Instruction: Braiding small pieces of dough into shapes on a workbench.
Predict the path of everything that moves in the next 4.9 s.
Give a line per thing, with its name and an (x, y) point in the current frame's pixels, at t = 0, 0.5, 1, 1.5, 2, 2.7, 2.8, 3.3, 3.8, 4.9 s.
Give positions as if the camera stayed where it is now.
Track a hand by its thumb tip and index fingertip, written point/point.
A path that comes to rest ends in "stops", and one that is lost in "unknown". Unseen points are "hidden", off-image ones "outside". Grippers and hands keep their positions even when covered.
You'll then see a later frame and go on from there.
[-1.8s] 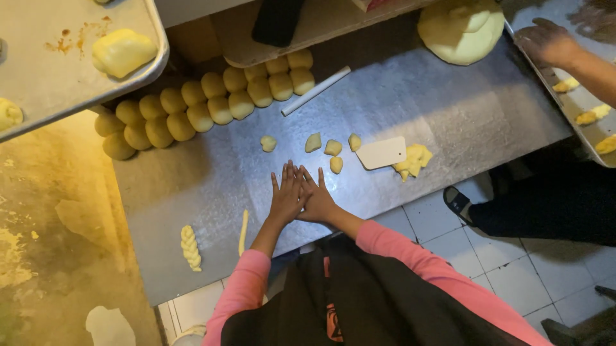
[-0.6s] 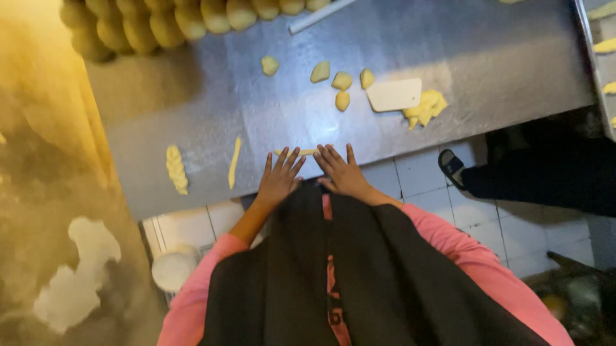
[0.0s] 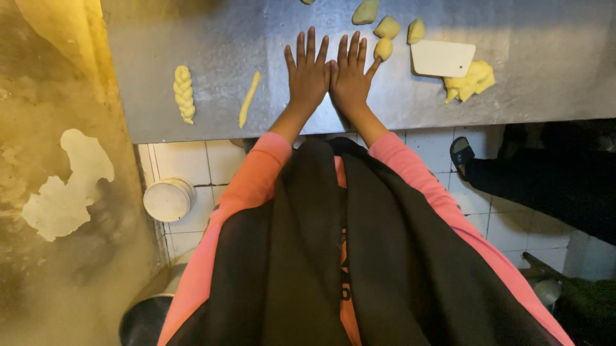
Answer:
small yellow dough piece: (332, 97) (321, 95) (310, 90) (272, 80) (281, 89) stops
small yellow dough piece: (383, 49) (383, 49) (383, 49) (383, 49) (387, 34) (355, 66) (351, 70) (329, 92) hidden hidden
left hand: (330, 62)/(326, 36) (315, 122)/(323, 99) (290, 83)/(292, 81) (269, 57)/(261, 54) (272, 77)/(264, 54) (300, 122)/(299, 88) (302, 123)/(303, 90) (372, 112)/(381, 83) (379, 63)/(383, 28) (374, 78)/(383, 46)
right hand: (331, 62)/(346, 36) (340, 125)/(336, 100) (329, 104)/(334, 97) (275, 112)/(283, 101) (383, 36)/(396, 18) (309, 45)/outside (309, 27)/outside (330, 118)/(347, 80) (339, 90)/(365, 41) (381, 83)/(400, 59)

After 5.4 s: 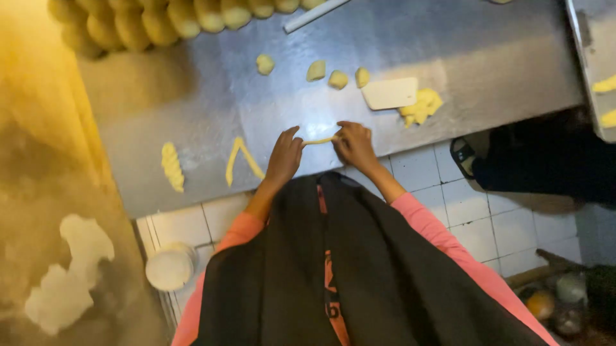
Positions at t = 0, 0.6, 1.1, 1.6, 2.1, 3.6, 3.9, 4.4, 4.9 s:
yellow dough strand / braid: (232, 161) (232, 161) (220, 152) (224, 136) (206, 134) (222, 139) (230, 142) (225, 137) (222, 137)
small yellow dough piece: (251, 160) (251, 160) (234, 152) hidden hidden hidden hidden hidden hidden
small yellow dough piece: (319, 141) (248, 153) (244, 152) hidden hidden hidden hidden hidden hidden
left hand: (304, 146)/(300, 142) (254, 172)/(247, 168) (237, 167)/(226, 158) (213, 131)/(209, 129) (205, 119)/(204, 113) (239, 149)/(235, 145) (255, 168)/(256, 146) (227, 146)/(233, 132) (236, 142)/(241, 122)
right hand: (334, 140)/(338, 136) (245, 129)/(243, 126) (242, 129)/(256, 114) (275, 126)/(271, 131) (213, 151)/(221, 144) (248, 153)/(249, 139) (259, 141)/(263, 136) (247, 145)/(249, 140) (231, 167)/(231, 153)

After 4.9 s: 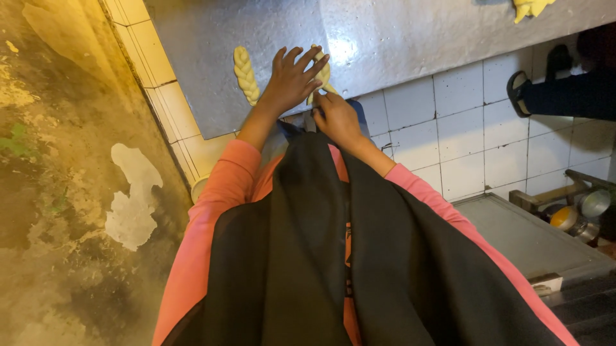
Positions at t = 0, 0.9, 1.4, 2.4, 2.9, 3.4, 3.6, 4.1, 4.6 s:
yellow dough strand / braid: (322, 74) (312, 73) (315, 72) (314, 70) (320, 68) (317, 80) (318, 83) (291, 71) (265, 69)
left hand: (320, 82)/(327, 56) (318, 100)/(318, 92) (328, 118)/(328, 107) (318, 108)/(321, 98) (319, 104)/(316, 100) (316, 60)/(311, 54) (319, 59)/(314, 52) (281, 27)/(284, 26) (270, 34)/(266, 29)
right hand: (316, 111)/(315, 94) (330, 97)/(334, 85) (330, 90)/(330, 91) (334, 103)/(339, 94) (327, 110)/(322, 97) (320, 111)/(321, 105) (318, 103)/(334, 95) (298, 95)/(309, 82) (274, 103)/(292, 96)

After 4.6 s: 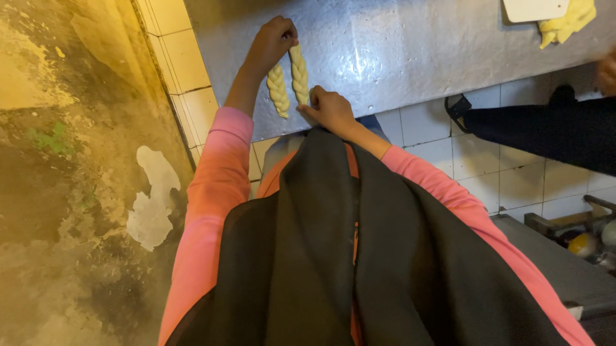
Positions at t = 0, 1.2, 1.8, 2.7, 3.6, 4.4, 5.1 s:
yellow dough strand / braid: (299, 75) (262, 119) stops
small yellow dough piece: hidden outside (375, 16) hidden hidden (358, 99) (327, 111)
left hand: (298, 42)/(294, 38) (268, 53)/(272, 35) (253, 117)/(254, 107) (313, 114)/(303, 89) (372, 76)/(364, 40) (355, 96)/(343, 69) (324, 129)/(317, 128)
right hand: (299, 108)/(315, 101) (333, 86)/(346, 89) (371, 22)/(372, 8) (324, 45)/(350, 5) (348, 101)/(357, 57) (364, 95)/(373, 66) (332, 87)/(330, 79)

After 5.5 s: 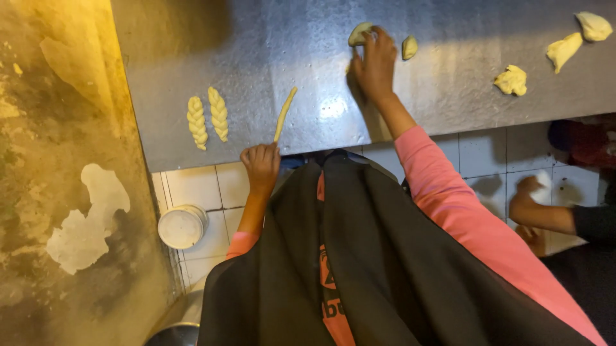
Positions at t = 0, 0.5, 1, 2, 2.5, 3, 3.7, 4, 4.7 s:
small yellow dough piece: (372, 37) hidden hidden hidden (353, 142) (349, 136) (321, 136) (322, 139) (327, 136)
small yellow dough piece: (409, 47) (409, 47) (409, 47) (409, 47) (409, 47) (409, 47) (409, 47) (409, 47) (388, 126)
left hand: (278, 150)/(275, 142) (301, 127)/(298, 100) (313, 120)/(306, 91) (377, 132)/(377, 100) (350, 150)/(350, 124) (344, 146)/(339, 117) (311, 109)/(313, 107) (312, 116)/(308, 112) (312, 128)/(309, 105)
right hand: (357, 53)/(363, 33) (355, 134)/(348, 118) (316, 75)/(333, 40) (353, 144)/(376, 110) (351, 152)/(366, 130) (357, 142)/(367, 118) (326, 162)/(333, 156) (343, 129)/(348, 125) (366, 141)/(373, 116)

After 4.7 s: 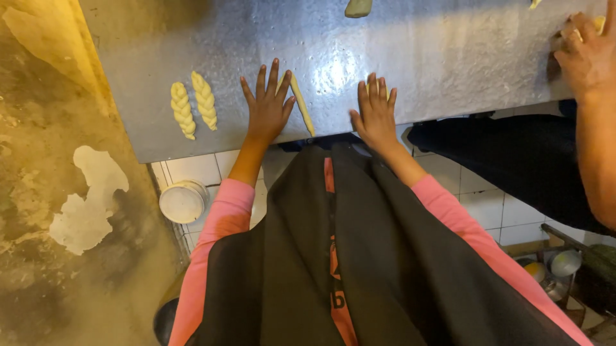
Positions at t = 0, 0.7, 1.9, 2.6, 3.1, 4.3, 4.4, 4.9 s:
small yellow dough piece: (281, 111) (281, 111) (281, 111) (281, 111) (281, 111) (312, 107) (313, 108) (314, 95)
small yellow dough piece: (302, 106) (302, 106) (302, 106) (302, 106) (302, 106) (340, 105) stops
small yellow dough piece: (377, 91) (364, 75) (385, 105) (377, 114) (333, 118) (324, 103) (327, 104) (321, 111)
left hand: (294, 98)/(289, 72) (362, 112)/(363, 84) (378, 121)/(377, 90) (350, 116)/(366, 102) (315, 143)/(314, 136) (334, 84)/(326, 77) (335, 83)/(327, 77) (320, 112)/(308, 89)
right hand: (355, 109)/(361, 80) (353, 95)/(378, 64) (388, 110)/(413, 88) (397, 125)/(401, 123) (357, 89)/(351, 87) (315, 122)/(328, 124) (318, 123)/(330, 127) (336, 124)/(353, 114)

